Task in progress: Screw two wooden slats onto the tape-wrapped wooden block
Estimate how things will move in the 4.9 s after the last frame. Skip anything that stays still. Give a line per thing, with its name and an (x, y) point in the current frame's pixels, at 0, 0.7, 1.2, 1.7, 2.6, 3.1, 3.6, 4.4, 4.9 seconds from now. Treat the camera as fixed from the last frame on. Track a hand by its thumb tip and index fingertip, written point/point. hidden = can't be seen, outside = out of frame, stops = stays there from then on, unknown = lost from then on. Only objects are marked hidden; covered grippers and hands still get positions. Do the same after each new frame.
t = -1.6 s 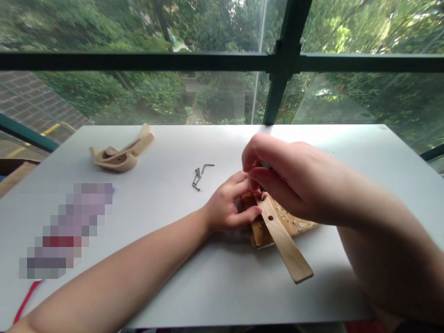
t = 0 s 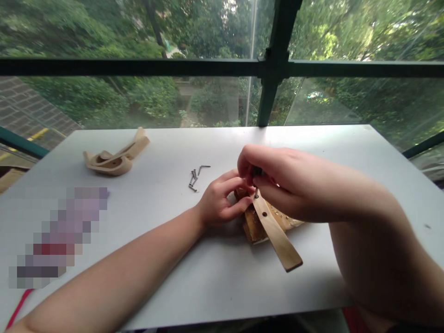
black-handled screwdriver: (257, 174) (261, 174) (258, 179) (264, 174) (259, 174) (257, 172) (262, 171) (256, 169) (266, 173)
left hand: (249, 201)/(252, 194) (249, 200)/(253, 193) (248, 200)/(253, 193) (250, 200)/(252, 195) (248, 199)/(253, 193) (251, 204)/(254, 193) (256, 210)/(258, 189) stops
right hand: (261, 182)/(252, 184) (255, 183)/(269, 181) (247, 186)/(247, 193) (266, 182)/(256, 179) (248, 182)/(252, 187) (263, 182)/(247, 174) (258, 182)/(264, 181) (255, 176)/(247, 178) (264, 181)/(261, 181)

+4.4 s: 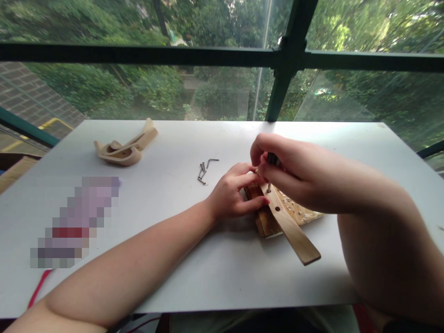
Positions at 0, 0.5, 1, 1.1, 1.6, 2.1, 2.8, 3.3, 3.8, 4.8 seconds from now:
black-handled screwdriver: (272, 162) (282, 167) (279, 166) (279, 166) (286, 162) (277, 166) (290, 166) (278, 171) (277, 174) (271, 178)
right hand: (271, 169)/(262, 171) (279, 175)/(276, 174) (273, 176)/(279, 178) (271, 177)/(277, 179) (270, 168)/(272, 173) (275, 177)/(261, 167) (273, 174)/(273, 173) (275, 184)/(267, 183) (274, 183)/(270, 184) (272, 193)/(264, 187)

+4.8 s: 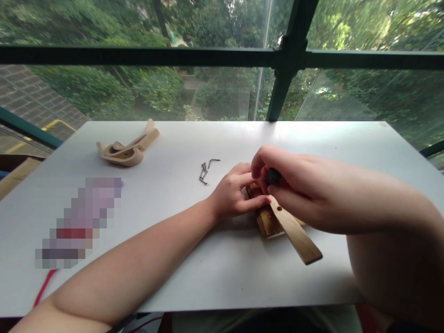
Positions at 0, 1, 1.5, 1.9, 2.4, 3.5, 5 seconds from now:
black-handled screwdriver: (273, 177) (281, 169) (281, 168) (276, 162) (282, 165) (278, 172) (283, 167)
right hand: (274, 192)/(267, 186) (272, 180)/(289, 175) (265, 176)/(263, 176) (282, 179)/(265, 164) (272, 176)/(289, 172) (276, 183)/(275, 186) (281, 176)/(281, 175)

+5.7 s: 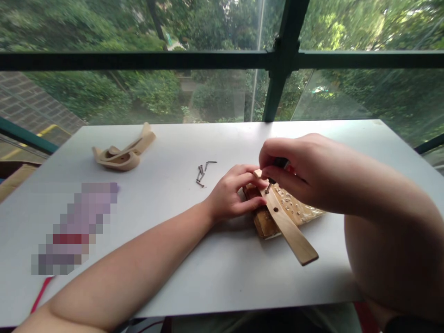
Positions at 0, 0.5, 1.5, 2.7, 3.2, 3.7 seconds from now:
black-handled screwdriver: (279, 166) (277, 170) (281, 171) hidden hidden (274, 176)
small metal screw: (267, 191) (266, 191) (265, 193) hidden hidden (256, 196)
right hand: (270, 172)/(272, 174) (270, 176)/(271, 181) (272, 178)/(271, 183) unknown

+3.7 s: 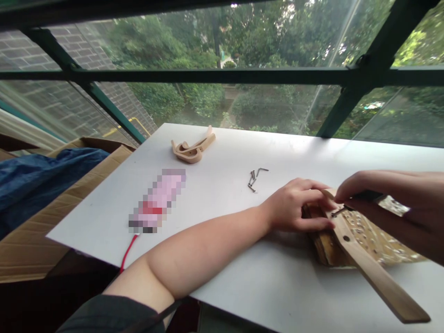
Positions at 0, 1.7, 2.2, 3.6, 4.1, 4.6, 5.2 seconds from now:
black-handled screwdriver: (364, 199) hidden (374, 199) (364, 207) (354, 193) (365, 199) (364, 198)

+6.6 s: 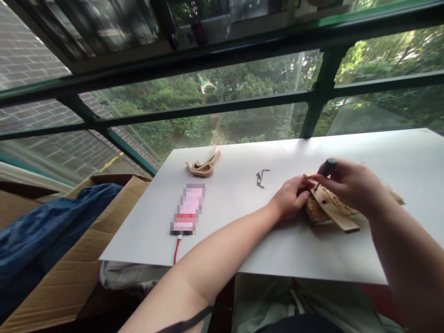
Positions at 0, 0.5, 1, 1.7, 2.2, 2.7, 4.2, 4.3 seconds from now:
black-handled screwdriver: (327, 169) (324, 170) (328, 167) (333, 163) (330, 147) (342, 135) (369, 175) (370, 179)
small metal screw: (260, 186) (260, 186) (260, 186) (260, 186) (262, 186) (260, 185) (306, 173) (315, 174)
left hand: (310, 193)/(315, 186) (308, 194)/(312, 183) (284, 221)/(282, 204) (260, 172)/(261, 165) (264, 188)/(263, 187) (260, 184)/(260, 184) (307, 172)/(300, 167) (313, 176)/(310, 172)
right hand: (313, 179)/(321, 178) (314, 176)/(315, 171) unknown

